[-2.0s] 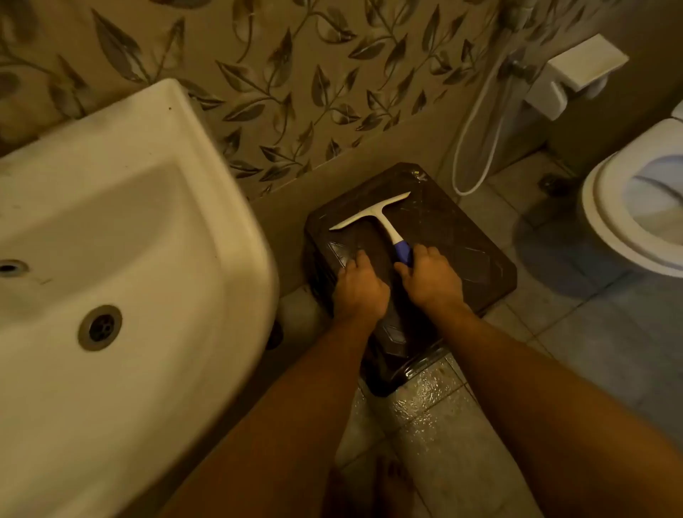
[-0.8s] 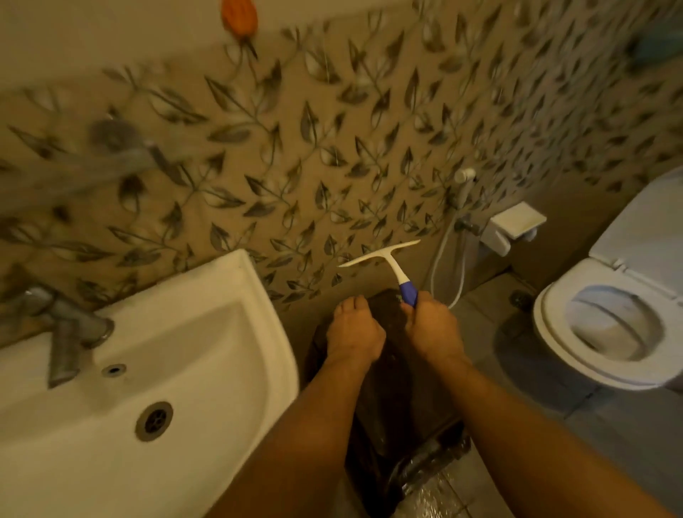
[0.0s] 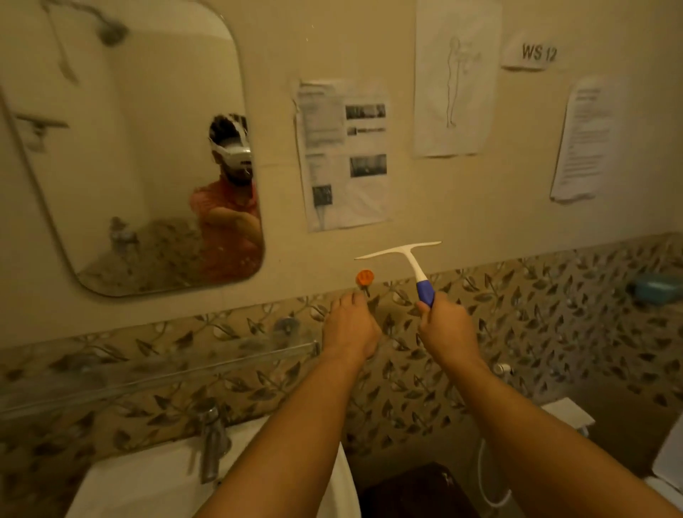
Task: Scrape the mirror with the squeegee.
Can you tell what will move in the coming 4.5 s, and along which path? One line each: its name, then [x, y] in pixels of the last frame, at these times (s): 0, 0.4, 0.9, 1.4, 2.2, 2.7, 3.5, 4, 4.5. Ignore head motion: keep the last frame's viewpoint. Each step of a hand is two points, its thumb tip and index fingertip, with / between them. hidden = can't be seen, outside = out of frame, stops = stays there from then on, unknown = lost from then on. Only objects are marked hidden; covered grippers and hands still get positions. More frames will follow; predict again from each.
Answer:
white squeegee with blue handle: [416, 268] [375, 193] [251, 82] [168, 5] [163, 11] [173, 22] [170, 24] [178, 52] [186, 83]
left hand: [364, 310]/[358, 294] [305, 252]/[301, 234] [170, 178]/[163, 155] [109, 169]/[70, 95] [114, 183]/[98, 105] [113, 177]/[103, 110] stops
right hand: [418, 302]/[430, 305] [377, 231]/[389, 237] [253, 134]/[270, 142] [171, 68]/[200, 68] [166, 64]/[193, 59] [172, 73]/[198, 72] [164, 70]/[189, 73] [172, 102]/[197, 101] [179, 128]/[203, 128]

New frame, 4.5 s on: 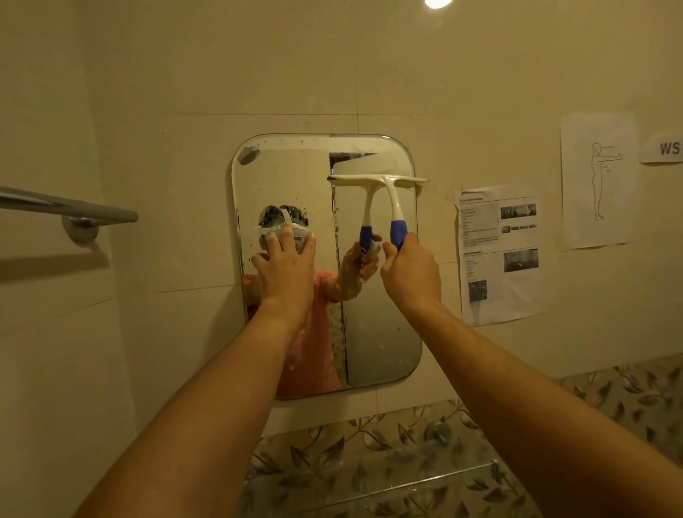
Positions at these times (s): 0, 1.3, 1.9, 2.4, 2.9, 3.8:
white squeegee with blue handle: [395, 204] [413, 239] [350, 145] [320, 152] [315, 178] [318, 231]
left hand: [302, 281]/[308, 229] [305, 275]/[309, 230] [307, 304]/[303, 250] [293, 305]/[290, 257] [296, 302]/[291, 252] [296, 305]/[286, 260]
right hand: [386, 242]/[399, 240] [409, 283]/[416, 275] [346, 185]/[366, 145] [317, 190]/[334, 151] [306, 226]/[329, 184] [309, 280]/[335, 238]

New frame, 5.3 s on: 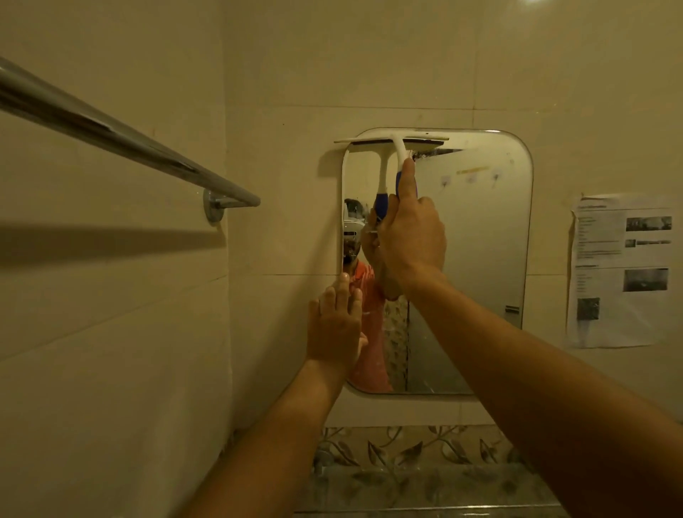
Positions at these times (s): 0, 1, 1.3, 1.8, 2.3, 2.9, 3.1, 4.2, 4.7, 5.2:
white squeegee with blue handle: [402, 156] [393, 228] [389, 250] [389, 271] [389, 274] [390, 302] [391, 321] [474, 192] [456, 149] [443, 218]
left hand: [360, 347]/[349, 296] [361, 335]/[355, 285] [349, 323]/[343, 294] [334, 240]/[330, 232] [359, 225]/[358, 201] [357, 232]/[356, 205] [358, 233]/[355, 202] [361, 233]/[357, 203] [365, 239]/[357, 201] [364, 241]/[357, 207]
right hand: [393, 199]/[418, 156] [377, 281]/[406, 234] [366, 306]/[402, 261] [374, 329]/[405, 283] [376, 336]/[409, 288] [380, 367]/[410, 319] [386, 390]/[408, 340] [469, 234]/[494, 195] [448, 192]/[474, 150] [430, 265]/[458, 228]

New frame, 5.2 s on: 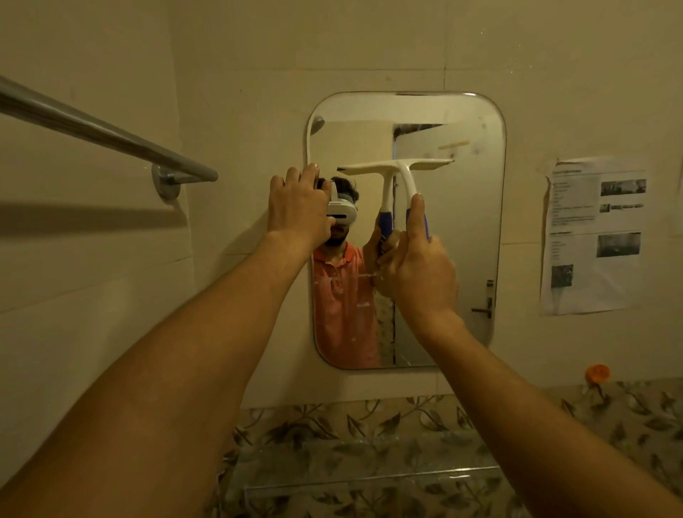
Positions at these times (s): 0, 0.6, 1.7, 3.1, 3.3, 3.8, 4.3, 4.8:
white squeegee with blue handle: [410, 186] [410, 278] [473, 113] [481, 237] [506, 160] [509, 117] [505, 201] [487, 291]
left hand: [333, 215]/[324, 180] [322, 216]/[321, 184] [342, 214]/[321, 188] [341, 219]/[318, 189] [340, 221]/[319, 188] [340, 219]/[319, 186] [339, 222]/[322, 193] [339, 218]/[319, 193]
right hand: [398, 237]/[425, 196] [404, 338]/[429, 295] [471, 156]/[493, 108] [471, 292]/[496, 246] [497, 203]/[524, 159] [500, 161]/[527, 113] [495, 248]/[522, 209] [472, 345]/[504, 304]

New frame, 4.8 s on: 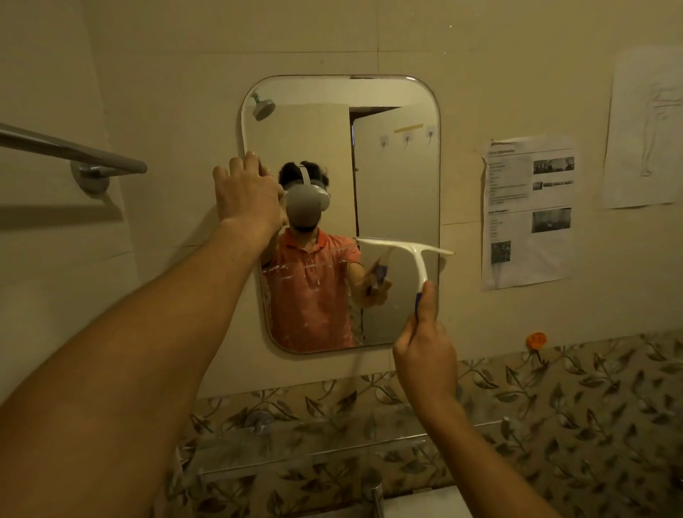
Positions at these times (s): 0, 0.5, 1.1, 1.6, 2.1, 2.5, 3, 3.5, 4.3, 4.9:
white squeegee with blue handle: [422, 270] [436, 235] [382, 149] [356, 253] [356, 302] [285, 259] [293, 273] [308, 311] [325, 358] [316, 266]
left hand: [280, 206]/[258, 182] [280, 206]/[259, 183] [277, 208]/[255, 178] [260, 209]/[252, 181] [260, 212]/[253, 178] [250, 191]/[251, 172] [262, 209]/[251, 177] [267, 222]/[251, 180] [264, 221]/[251, 182] [276, 202]/[250, 182]
right hand: [410, 322]/[436, 282] [425, 287]/[452, 248] [373, 194]/[397, 151] [351, 308]/[373, 269] [356, 368]/[368, 322] [293, 323]/[305, 273] [309, 338]/[309, 290] [328, 384]/[325, 330] [337, 445]/[338, 379] [324, 323]/[337, 281]

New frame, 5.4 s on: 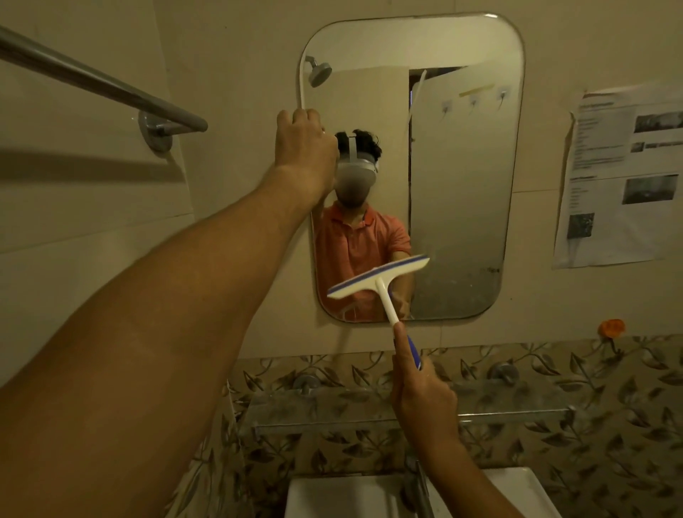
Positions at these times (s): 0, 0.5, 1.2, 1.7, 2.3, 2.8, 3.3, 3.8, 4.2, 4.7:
white squeegee with blue handle: [388, 304] [454, 223] [450, 41] [435, 137] [436, 244] [431, 298] [505, 175] [525, 24] [526, 87] [519, 199]
left hand: [332, 174]/[310, 145] [332, 171]/[314, 150] [330, 177]/[318, 147] [333, 174]/[319, 146] [360, 185]/[315, 146] [360, 200]/[321, 156] [361, 198]/[326, 157] [361, 192]/[320, 139] [366, 196]/[328, 148] [366, 199]/[329, 144]
right hand: [391, 376]/[404, 326] [449, 284]/[469, 238] [445, 106]/[471, 37] [421, 184]/[452, 131] [432, 301]/[457, 250] [422, 357]/[448, 312] [491, 228]/[519, 179] [516, 75]/[546, 14] [511, 146]/[546, 89] [502, 252]/[536, 209]

